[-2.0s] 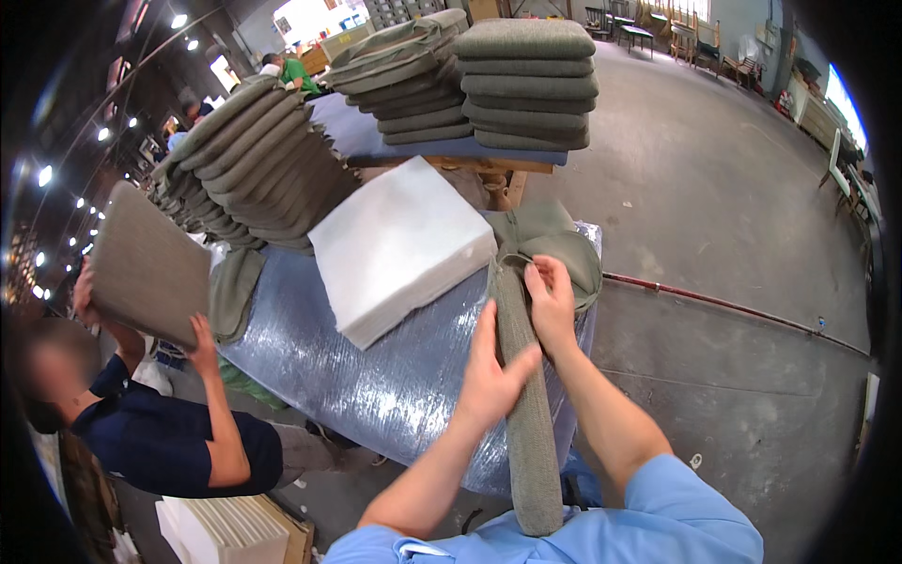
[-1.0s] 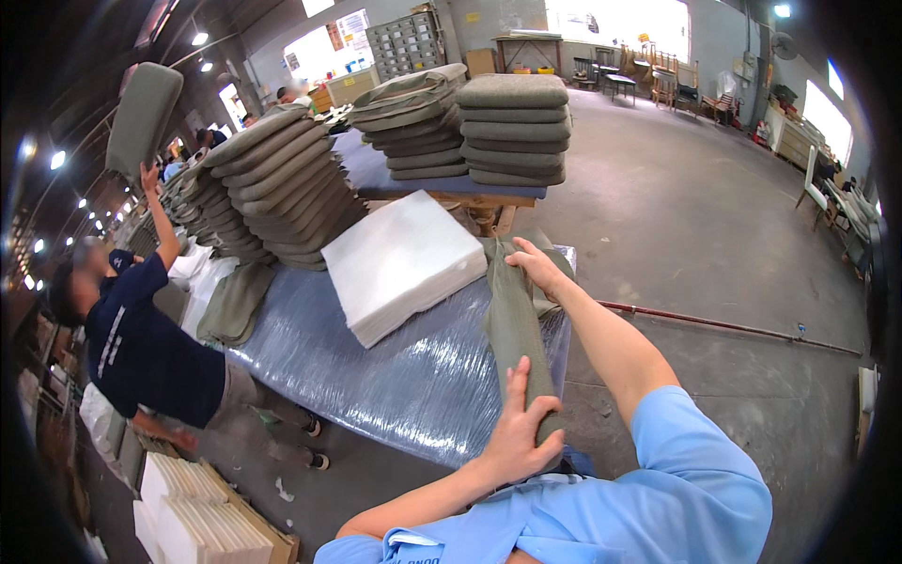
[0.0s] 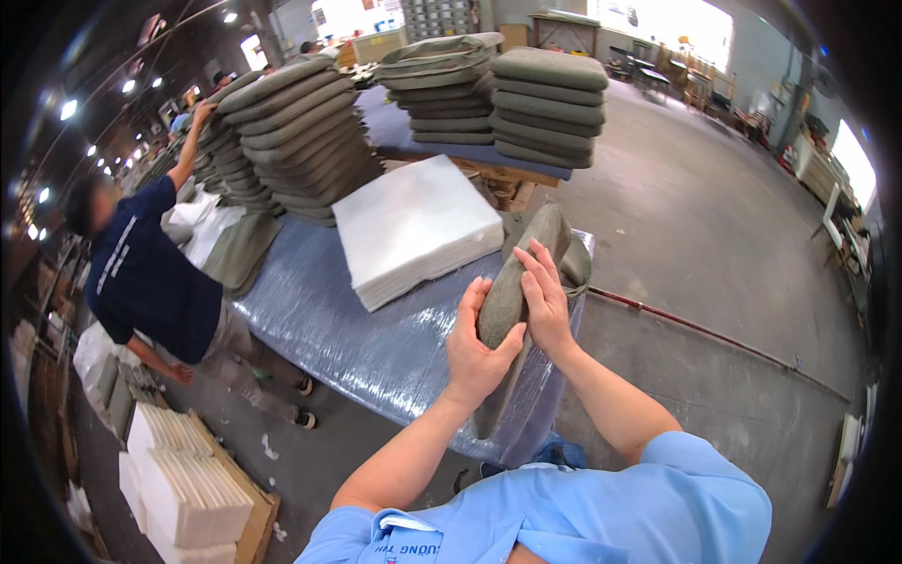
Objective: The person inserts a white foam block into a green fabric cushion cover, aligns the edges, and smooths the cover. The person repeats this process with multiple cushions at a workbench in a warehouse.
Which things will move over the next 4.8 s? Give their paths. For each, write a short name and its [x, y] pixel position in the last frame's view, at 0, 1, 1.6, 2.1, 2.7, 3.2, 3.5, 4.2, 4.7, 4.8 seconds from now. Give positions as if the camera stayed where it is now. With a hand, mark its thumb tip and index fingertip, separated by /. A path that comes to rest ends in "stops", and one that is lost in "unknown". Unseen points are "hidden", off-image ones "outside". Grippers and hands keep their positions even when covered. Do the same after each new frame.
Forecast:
green fabric-covered cushion: [507, 313] [555, 296] [559, 299] [543, 296] [543, 311] [547, 315] [549, 339] stops
left hand: [516, 329]/[479, 280] [574, 310]/[544, 246] [579, 332]/[570, 278] [580, 365]/[574, 316] [575, 410]/[580, 369] [569, 354]/[586, 339] [566, 274]/[580, 267] [539, 217]/[546, 212] [552, 207]/[570, 229] [550, 210]/[569, 233]
right hand: [522, 278]/[518, 253] [582, 278]/[564, 262] [586, 238]/[562, 239] [571, 216]/[558, 218] [571, 222]/[563, 223] [579, 230]/[571, 229] [575, 229]/[567, 227] [592, 200]/[580, 221] [578, 189]/[578, 220] [575, 192]/[578, 220]

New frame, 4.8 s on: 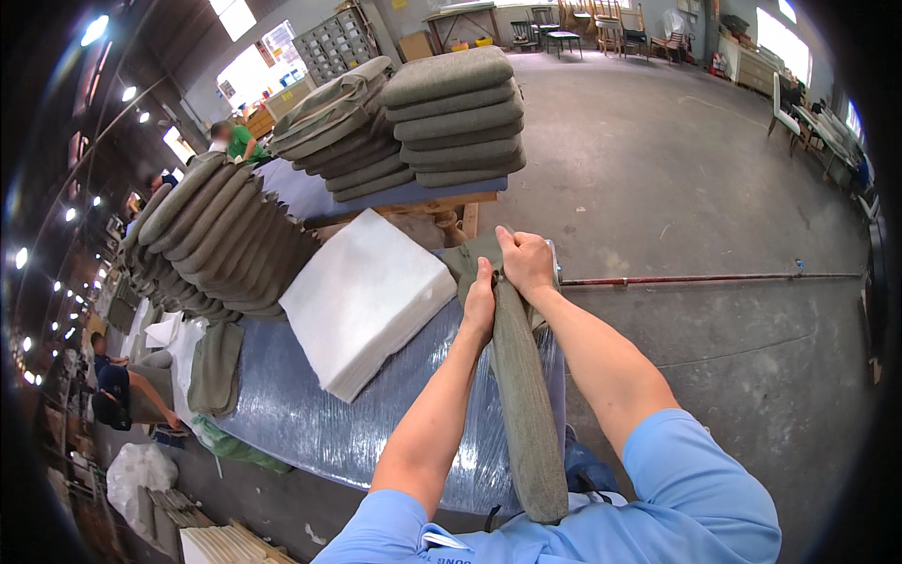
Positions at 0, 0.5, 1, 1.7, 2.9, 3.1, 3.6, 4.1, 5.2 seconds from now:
left hand: [478, 257]/[510, 270] [450, 271]/[485, 279] [485, 287]/[495, 286] [496, 278]/[505, 283] [487, 284]/[498, 281] [485, 273]/[494, 277] [485, 276]/[489, 281] [491, 272]/[492, 271] [473, 254]/[473, 254]
right hand: [499, 226]/[514, 255] [468, 244]/[479, 262] [469, 238]/[485, 259] [480, 236]/[498, 255] [469, 238]/[491, 255] [472, 227]/[489, 245] [478, 236]/[488, 249] [492, 232]/[505, 256] [498, 274]/[484, 287]

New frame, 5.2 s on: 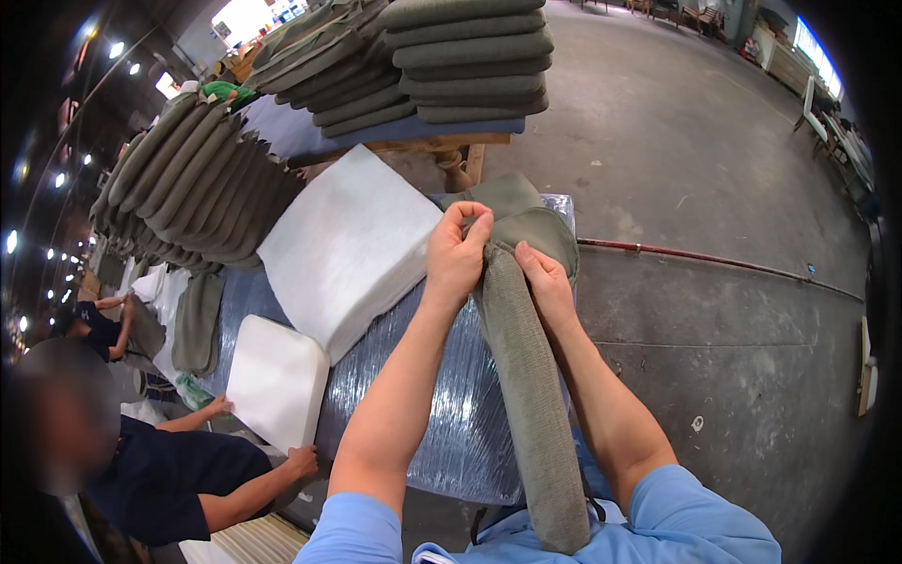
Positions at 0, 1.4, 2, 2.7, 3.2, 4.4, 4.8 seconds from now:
left hand: [490, 215]/[490, 214] [464, 234]/[492, 266] [507, 251]/[515, 258] [514, 244]/[518, 260] [507, 241]/[515, 257] [509, 235]/[517, 255] [513, 236]/[520, 250]
right hand: [519, 244]/[501, 257] [490, 205]/[500, 230] [488, 210]/[502, 232] [474, 221]/[500, 237] [522, 212]/[521, 223] [513, 534]/[518, 489] [521, 363]/[504, 360]

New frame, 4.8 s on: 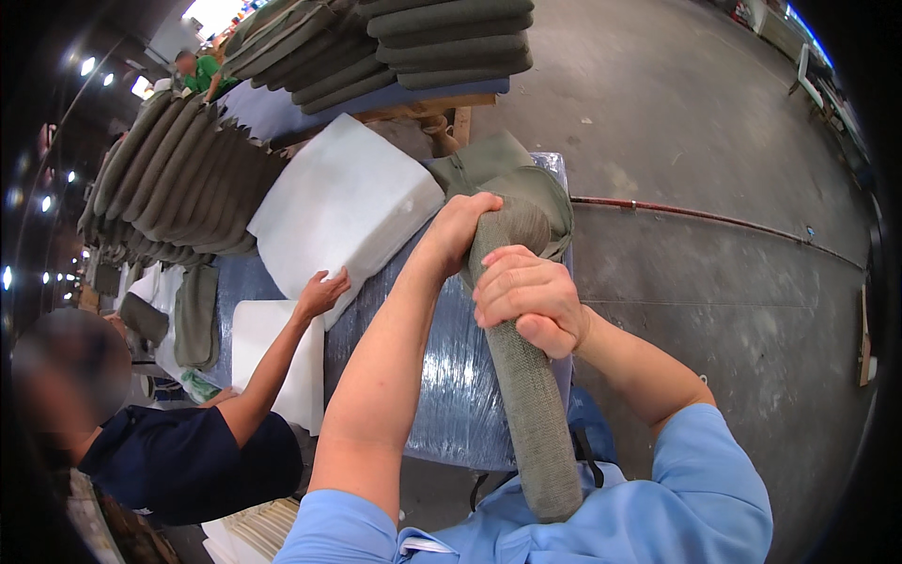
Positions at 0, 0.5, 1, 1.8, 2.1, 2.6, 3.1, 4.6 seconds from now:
green fabric-covered cushion: [524, 360] [519, 338] [527, 323] [524, 328] [538, 327] [542, 330] [541, 328] [527, 329]
left hand: [498, 195]/[507, 210] [486, 198]/[503, 211] [454, 169]/[483, 196] [451, 174]/[494, 199] [468, 171]/[502, 199] [468, 177]/[494, 198] [499, 182]/[498, 183] [466, 182]/[485, 197]
right hand: [512, 325]/[495, 323] [489, 164]/[486, 190] [461, 148]/[482, 176] [475, 135]/[495, 170] [464, 139]/[498, 163] [452, 140]/[482, 159] [457, 142]/[485, 164] [439, 162]/[468, 184]

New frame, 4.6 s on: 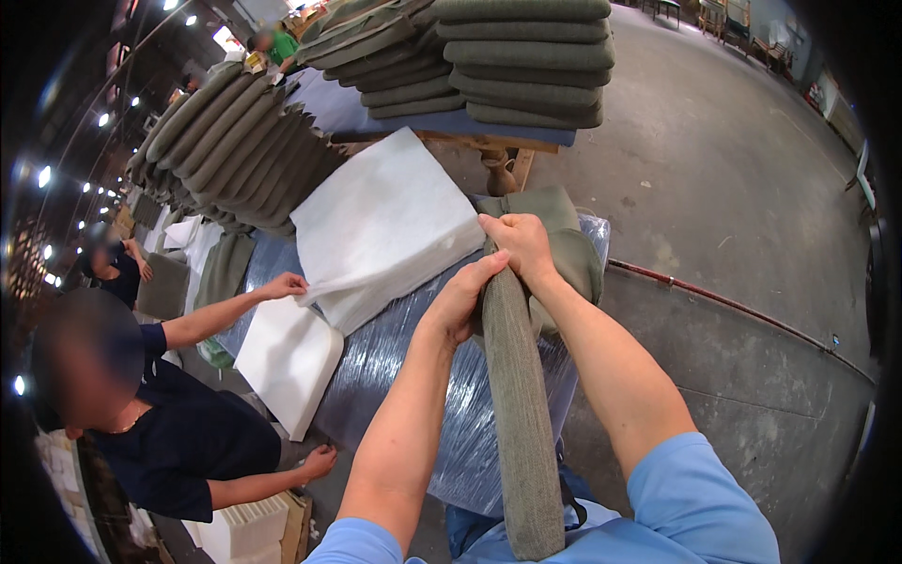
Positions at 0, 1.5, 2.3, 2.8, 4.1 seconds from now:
green fabric-covered cushion: [520, 402] [512, 378] [480, 383] [492, 397] [453, 382]
left hand: [501, 251]/[517, 265] [574, 462]/[509, 405] [504, 441]/[431, 380] [514, 499]/[452, 453] [483, 444]/[421, 405]
right hand: [483, 216]/[505, 245] [491, 237]/[480, 281] [482, 257]/[469, 281] [511, 291]/[494, 291] [478, 297]/[460, 273]

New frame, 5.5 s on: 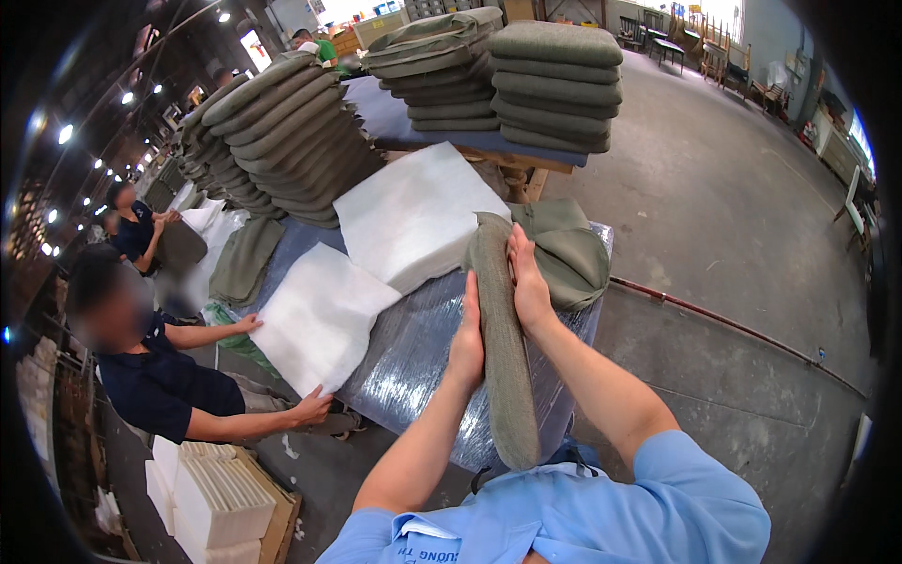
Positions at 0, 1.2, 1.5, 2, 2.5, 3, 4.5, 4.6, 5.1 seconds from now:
green fabric-covered cushion: [503, 341] [509, 334] [508, 334] [498, 330] [520, 327] [513, 334] [499, 343] stops
left hand: [469, 295]/[473, 272] [513, 342]/[483, 302] [512, 363]/[481, 312] [514, 388]/[480, 333] [495, 262]/[484, 244] [478, 214]/[489, 222] [467, 219]/[477, 230] [470, 219]/[483, 231] [479, 228]/[483, 236]
right hand: [531, 241]/[517, 227] [529, 293]/[514, 270] [529, 308]/[516, 284] [529, 347]/[521, 313] [534, 243]/[517, 231] [503, 185]/[503, 217] [475, 194]/[481, 217] [473, 193]/[480, 215] [467, 199]/[480, 221]

